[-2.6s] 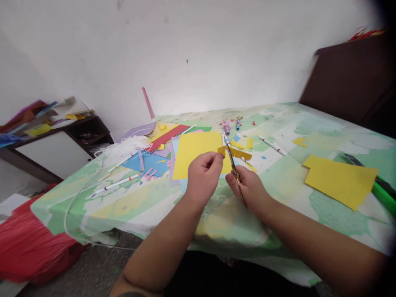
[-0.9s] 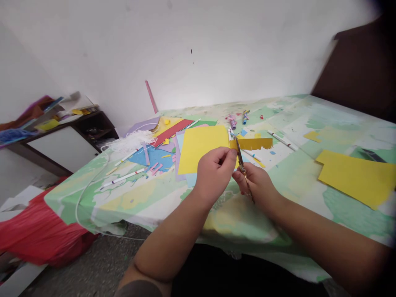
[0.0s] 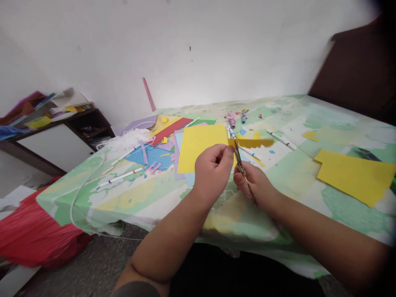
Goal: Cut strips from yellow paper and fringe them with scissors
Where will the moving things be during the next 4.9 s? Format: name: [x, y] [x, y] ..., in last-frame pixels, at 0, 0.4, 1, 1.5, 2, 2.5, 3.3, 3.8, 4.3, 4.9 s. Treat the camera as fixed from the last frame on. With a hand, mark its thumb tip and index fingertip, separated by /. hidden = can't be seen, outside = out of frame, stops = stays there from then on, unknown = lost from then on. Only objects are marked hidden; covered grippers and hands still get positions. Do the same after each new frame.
gold-handled scissors: [241, 169] [241, 170] [244, 170] [243, 169] [243, 169] [244, 169] [239, 170] [255, 172] [256, 160] [259, 156]
yellow paper strip: [251, 143] [246, 139] [255, 145] [255, 150] [253, 144] [257, 146] [225, 145] [201, 147] [233, 162] [242, 172]
left hand: [230, 148]/[231, 163] [230, 149]/[229, 162] [236, 155]/[235, 168] [236, 154]/[233, 168] [236, 154]/[233, 169] [236, 154]/[232, 170] [223, 149]/[225, 158] [200, 145]/[198, 153] [231, 168]/[228, 173] [231, 162]/[230, 160]
right hand: [231, 172]/[239, 178] [227, 174]/[237, 178] [228, 173]/[238, 178] [230, 171]/[238, 178] [230, 171]/[241, 179] [230, 171]/[242, 180] [227, 175]/[239, 183] [239, 181]/[247, 183] [234, 170]/[244, 164] [240, 168]/[247, 167]

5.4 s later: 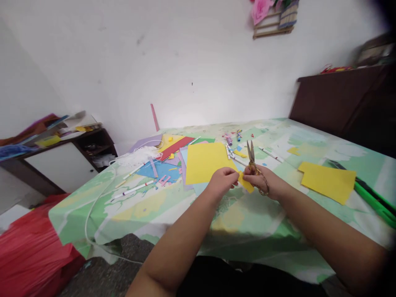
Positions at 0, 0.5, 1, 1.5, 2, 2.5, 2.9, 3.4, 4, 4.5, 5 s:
gold-handled scissors: [253, 167] [261, 145] [254, 142] [318, 154] [332, 144] [353, 129] [295, 147] [291, 151] [287, 156] [279, 166] [285, 285]
yellow paper strip: [245, 182] [259, 156] [245, 153] stops
notched yellow paper sheet: [327, 181] [327, 181] [327, 181] [327, 181] [316, 163] [304, 141] [259, 138] [236, 173] [249, 142] [235, 159] [245, 201]
left hand: [237, 176]/[238, 179] [251, 192]/[247, 193] [253, 198]/[248, 202] [256, 207]/[251, 211] [259, 204]/[253, 208] [259, 190]/[254, 181] [245, 162]/[239, 160] [217, 160]/[221, 156] [221, 166]/[229, 168] [232, 163]/[230, 170] [232, 216]/[229, 215]
right hand: [242, 178]/[246, 177] [257, 155]/[261, 153] [255, 148]/[256, 145] [322, 166]/[330, 163] unknown

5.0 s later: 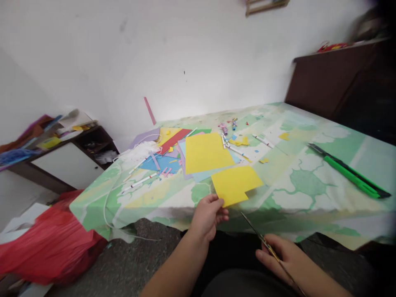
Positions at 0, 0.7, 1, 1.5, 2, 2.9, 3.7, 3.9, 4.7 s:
gold-handled scissors: [265, 242] [253, 254] [251, 256] [254, 260] [253, 260] [254, 260] [255, 258] [255, 253] [243, 154]
notched yellow paper sheet: [236, 184] [241, 199] [244, 203] [250, 206] [249, 206] [249, 205] [249, 204] [248, 200] [231, 170]
left hand: [226, 197]/[223, 196] [233, 217]/[231, 221] [235, 222]/[234, 227] [239, 224]/[237, 227] [238, 225]/[236, 228] [238, 225]/[233, 226] [239, 222]/[235, 224] [235, 215]/[232, 217] [216, 162]/[218, 154]
right hand: [252, 250]/[265, 258] [243, 259]/[252, 274] [241, 259]/[251, 274] [242, 261]/[250, 274] [243, 263]/[250, 275] [242, 264]/[251, 273] [243, 261]/[254, 273] [246, 259]/[259, 275] [236, 160]/[238, 160]

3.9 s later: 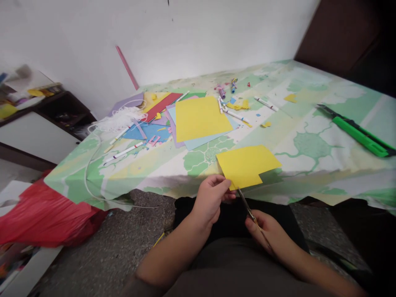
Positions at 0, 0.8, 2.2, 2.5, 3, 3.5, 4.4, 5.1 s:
gold-handled scissors: [250, 214] [245, 114] hidden [253, 184] [246, 170] [259, 140] [234, 130] [235, 120]
notched yellow paper sheet: [247, 165] [229, 133] [234, 137] [252, 147] [251, 143] [229, 107] [225, 95] [237, 93]
left hand: [232, 180]/[228, 182] [212, 126]/[215, 116] [220, 133]/[218, 137] [228, 141]/[226, 145] [228, 140]/[226, 144] [213, 108]/[210, 114] [208, 100]/[206, 106] [222, 102]/[218, 105]
right hand: [242, 220]/[252, 232] [236, 121]/[238, 123] unknown

